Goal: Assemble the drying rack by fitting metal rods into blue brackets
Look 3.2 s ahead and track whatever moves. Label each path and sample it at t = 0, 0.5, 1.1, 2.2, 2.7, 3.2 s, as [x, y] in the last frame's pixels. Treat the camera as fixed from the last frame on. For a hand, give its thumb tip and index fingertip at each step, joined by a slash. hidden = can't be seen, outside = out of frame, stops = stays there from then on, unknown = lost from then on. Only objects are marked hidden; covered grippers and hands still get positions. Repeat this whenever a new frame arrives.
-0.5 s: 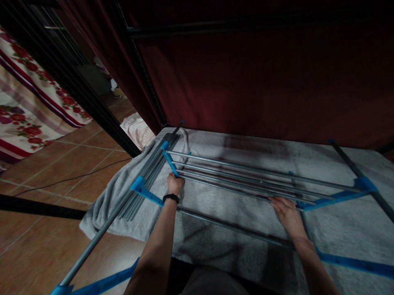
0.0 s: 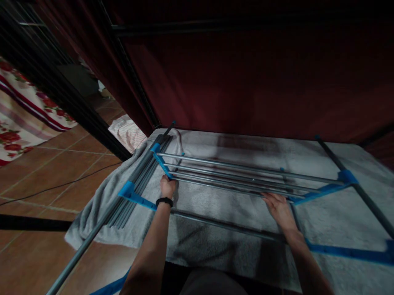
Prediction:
right hand: [265, 199]/[259, 194] [263, 197]/[258, 193] [264, 198]/[258, 191] [282, 200]/[291, 201] stops

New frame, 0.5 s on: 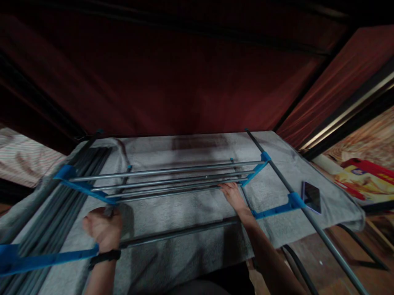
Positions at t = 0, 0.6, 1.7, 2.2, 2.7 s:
left hand: [118, 206]/[117, 206] [158, 197]/[163, 195] stops
right hand: [221, 190]/[217, 187] [222, 190]/[217, 186] [236, 187]/[242, 186] stops

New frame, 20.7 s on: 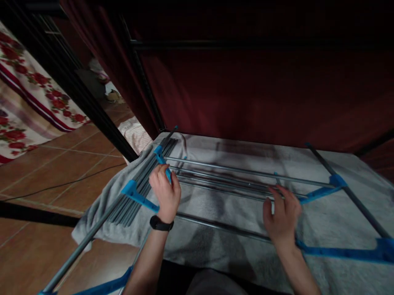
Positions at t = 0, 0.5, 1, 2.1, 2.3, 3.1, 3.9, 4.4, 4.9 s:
metal drying rack with blue brackets: [225, 188] [230, 190] [231, 190] [225, 187] [228, 186] [231, 185] [231, 184] [232, 184] [228, 184]
left hand: [174, 174]/[171, 166] [155, 161]/[158, 158] [162, 159]/[157, 156] [168, 156]/[164, 154] [169, 155]/[163, 154] [171, 156]/[161, 158] [172, 156]/[162, 159] [174, 158]/[164, 159] unknown
right hand: [267, 203]/[267, 189] [264, 180]/[263, 172] [265, 179]/[265, 171] [266, 183]/[264, 172] [270, 195]/[270, 187] [299, 189]/[300, 190] stops

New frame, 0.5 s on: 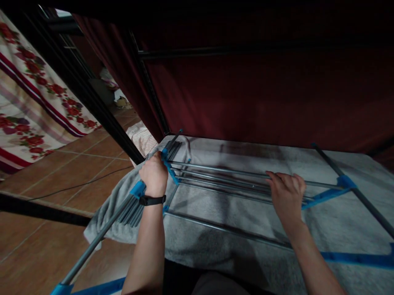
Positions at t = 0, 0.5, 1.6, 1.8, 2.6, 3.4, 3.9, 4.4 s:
left hand: [161, 163]/[163, 160] [168, 161]/[163, 158] [173, 158]/[169, 156] [174, 157]/[168, 157] [176, 158]/[166, 160] [177, 158]/[168, 161] [178, 160]/[169, 161] unknown
right hand: [268, 182]/[267, 173] [269, 180]/[269, 172] [270, 185]/[268, 173] [275, 197]/[275, 188] [305, 190]/[307, 192] stops

